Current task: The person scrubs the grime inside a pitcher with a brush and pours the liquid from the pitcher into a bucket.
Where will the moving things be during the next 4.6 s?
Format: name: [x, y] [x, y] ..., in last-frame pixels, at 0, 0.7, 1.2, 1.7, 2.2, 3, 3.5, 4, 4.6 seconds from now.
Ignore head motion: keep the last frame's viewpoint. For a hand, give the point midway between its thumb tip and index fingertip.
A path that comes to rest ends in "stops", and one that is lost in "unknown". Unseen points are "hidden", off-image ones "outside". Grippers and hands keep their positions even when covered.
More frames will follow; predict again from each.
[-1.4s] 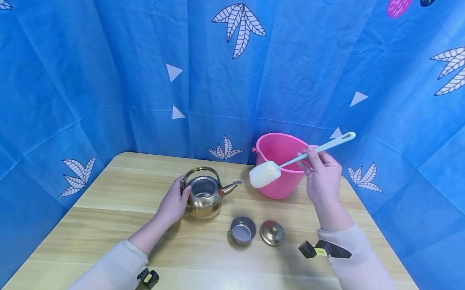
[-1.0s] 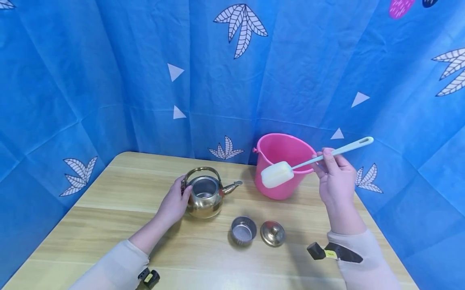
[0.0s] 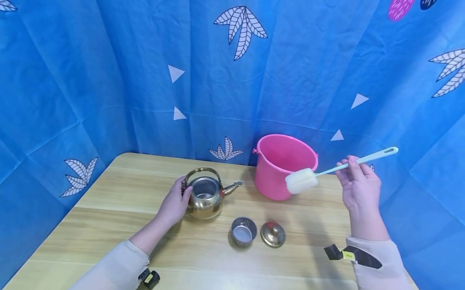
sponge brush with mint-green handle: [332, 170] [334, 176] [332, 182] [327, 190] [324, 196] [319, 202] [318, 203] stops
right hand: [347, 156] [349, 160] [345, 167] [339, 174] [333, 182] [327, 189] [325, 191] [323, 195] [322, 197]

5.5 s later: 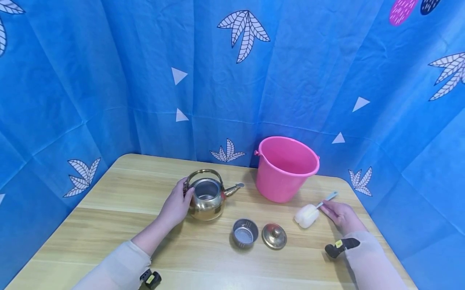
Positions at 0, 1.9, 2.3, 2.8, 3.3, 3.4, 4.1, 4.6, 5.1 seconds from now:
right hand: [321, 202] [330, 202] [330, 197] [326, 193] [321, 189] [320, 189] [313, 186] [302, 186] [294, 187]

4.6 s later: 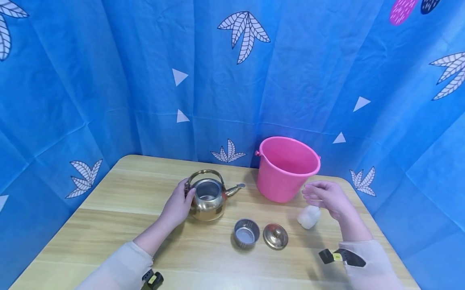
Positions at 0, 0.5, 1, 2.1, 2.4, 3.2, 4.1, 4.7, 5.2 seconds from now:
right hand: [303, 187] [295, 187] [286, 188] [265, 190] [260, 191] [249, 190] [239, 189] [234, 191] [230, 193]

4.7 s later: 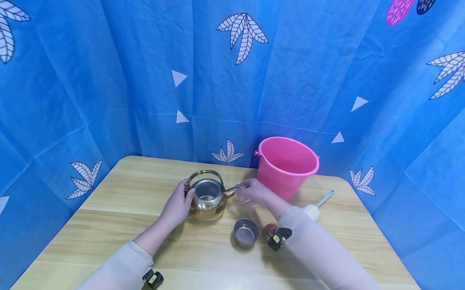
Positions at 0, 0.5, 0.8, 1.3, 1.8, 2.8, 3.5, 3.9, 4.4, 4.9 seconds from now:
gold metal teapot-style pitcher: [208, 201] [208, 201] [208, 201] [208, 201] [209, 201] [212, 200] [216, 196] [220, 192] [225, 185] [234, 174]
left hand: [188, 184] [188, 184] [188, 184] [188, 184] [188, 184] [192, 183] [195, 179] [200, 174] [206, 166] [215, 155]
right hand: [233, 191] [230, 193] [228, 194] [225, 193] [225, 193] [228, 193] [233, 188] [238, 185] [243, 179] [253, 169]

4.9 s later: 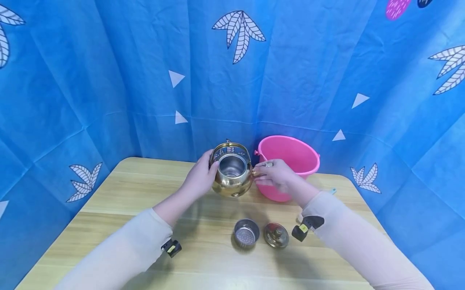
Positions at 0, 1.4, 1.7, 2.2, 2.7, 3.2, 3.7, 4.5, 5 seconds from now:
gold metal teapot-style pitcher: [232, 175] [261, 143] [266, 140] [273, 137] [276, 138] [279, 138] [280, 139] [283, 140] [284, 139]
left hand: [213, 155] [242, 121] [248, 118] [254, 118] [257, 122] [260, 125] [262, 129] [265, 134] [266, 136]
right hand: [252, 169] [280, 138] [286, 134] [292, 132] [296, 133] [299, 134] [300, 136] [304, 137] [304, 138]

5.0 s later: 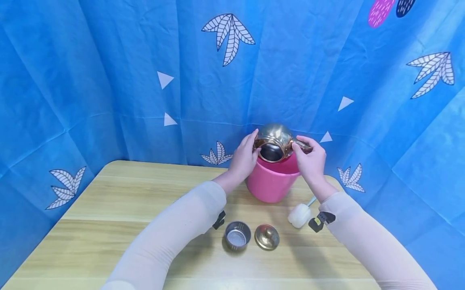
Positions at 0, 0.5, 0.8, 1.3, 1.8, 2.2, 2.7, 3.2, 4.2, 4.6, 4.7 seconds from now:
gold metal teapot-style pitcher: [274, 141] [275, 140] [276, 139] [278, 137] [279, 136] [279, 136] [279, 135] [279, 135] [281, 133] stops

